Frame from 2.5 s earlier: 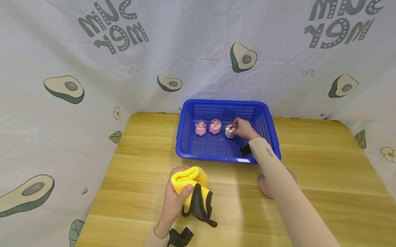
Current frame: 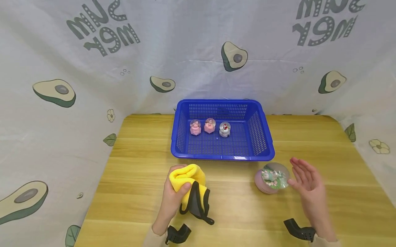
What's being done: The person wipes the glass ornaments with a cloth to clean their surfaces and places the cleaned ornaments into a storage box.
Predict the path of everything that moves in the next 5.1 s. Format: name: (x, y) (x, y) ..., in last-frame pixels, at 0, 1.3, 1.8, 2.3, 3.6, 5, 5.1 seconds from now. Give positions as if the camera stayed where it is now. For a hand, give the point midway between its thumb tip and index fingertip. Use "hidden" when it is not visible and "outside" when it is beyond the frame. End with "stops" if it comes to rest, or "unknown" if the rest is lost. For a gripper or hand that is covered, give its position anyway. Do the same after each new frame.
large snow globe with pink base: (272, 178) (273, 178) (274, 175) (259, 173) (225, 188) stops
yellow cloth with black trim: (191, 189) (190, 189) (192, 188) (197, 183) stops
left hand: (196, 176) (196, 176) (197, 175) (200, 172) (206, 171) (218, 185) (215, 183)
right hand: (302, 171) (278, 182) (282, 182) (269, 179) (239, 193) (242, 183) (242, 184)

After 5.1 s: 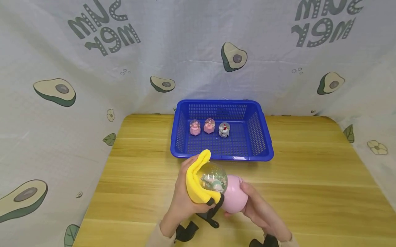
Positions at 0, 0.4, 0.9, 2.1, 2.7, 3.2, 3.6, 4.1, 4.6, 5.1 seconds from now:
large snow globe with pink base: (224, 187) (219, 181) (215, 176) (222, 195) (225, 192) (228, 186) (223, 183) (220, 188) (221, 205) (226, 192)
yellow cloth with black trim: (198, 184) (194, 181) (194, 180) (197, 188) (203, 189) (202, 184) (205, 181) (198, 185) (199, 203) (201, 194)
left hand: (214, 182) (208, 173) (205, 171) (219, 185) (223, 189) (229, 196) (223, 190) (215, 175) (211, 188) (220, 181)
right hand: (241, 183) (234, 182) (231, 186) (227, 208) (234, 197) (240, 182) (238, 179) (231, 190) (230, 213) (239, 195)

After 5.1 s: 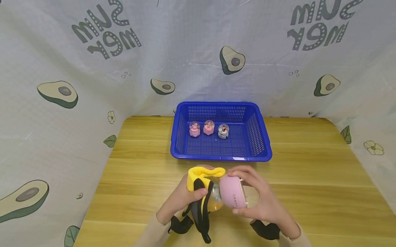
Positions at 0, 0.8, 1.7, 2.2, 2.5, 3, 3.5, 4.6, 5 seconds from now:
large snow globe with pink base: (225, 191) (234, 181) (221, 185) (222, 170) (220, 168) (223, 175) (221, 179) (224, 182) (229, 177)
yellow cloth with black trim: (200, 193) (205, 180) (199, 185) (200, 177) (200, 176) (201, 175) (204, 177) (204, 182) (204, 178)
left hand: (219, 181) (235, 190) (212, 171) (208, 169) (209, 164) (216, 172) (222, 177) (223, 178) (229, 187)
right hand: (238, 194) (243, 174) (237, 187) (241, 173) (238, 175) (240, 174) (237, 183) (237, 183) (241, 170)

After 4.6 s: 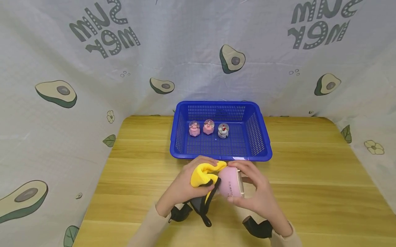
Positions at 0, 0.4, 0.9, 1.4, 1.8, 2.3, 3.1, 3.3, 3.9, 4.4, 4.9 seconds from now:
large snow globe with pink base: (223, 182) (229, 177) (225, 175) (220, 172) (217, 176) (234, 166) (221, 173) (223, 176) (222, 191) (228, 169) (221, 171)
yellow cloth with black trim: (204, 183) (204, 178) (201, 177) (195, 172) (196, 172) (191, 170) (197, 175) (199, 176) (198, 184) (203, 171) (195, 175)
left hand: (223, 179) (229, 187) (218, 177) (210, 167) (208, 166) (199, 171) (215, 169) (216, 168) (216, 171) (223, 176) (209, 171)
right hand: (236, 183) (241, 170) (244, 168) (240, 173) (227, 182) (240, 170) (236, 175) (237, 180) (234, 194) (244, 166) (246, 162)

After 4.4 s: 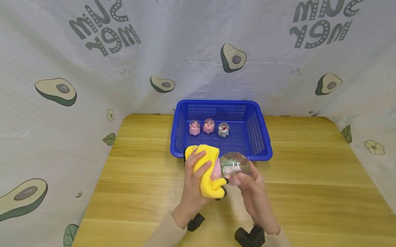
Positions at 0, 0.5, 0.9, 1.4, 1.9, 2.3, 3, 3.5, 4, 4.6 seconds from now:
large snow globe with pink base: (229, 168) (222, 170) (218, 167) (216, 168) (219, 187) (225, 185) (228, 171) (225, 177) (227, 191) (234, 169)
yellow cloth with black trim: (204, 171) (195, 174) (190, 172) (188, 170) (195, 178) (198, 183) (202, 177) (199, 182) (200, 185) (205, 173)
left hand: (224, 176) (209, 171) (203, 169) (201, 162) (212, 165) (217, 174) (217, 171) (211, 169) (218, 169) (227, 178)
right hand: (244, 166) (247, 161) (241, 163) (234, 177) (228, 195) (237, 186) (245, 169) (242, 176) (237, 193) (246, 165)

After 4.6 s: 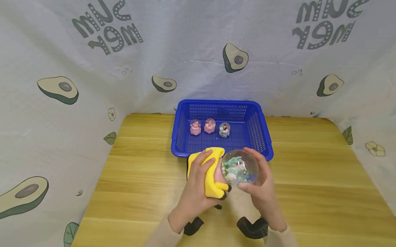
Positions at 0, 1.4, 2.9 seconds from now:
large snow globe with pink base: (235, 169) (253, 143) (243, 136)
yellow cloth with black trim: (207, 173) (147, 177) (162, 195)
left hand: (228, 178) (151, 171) (186, 193)
right hand: (247, 166) (267, 139) (254, 129)

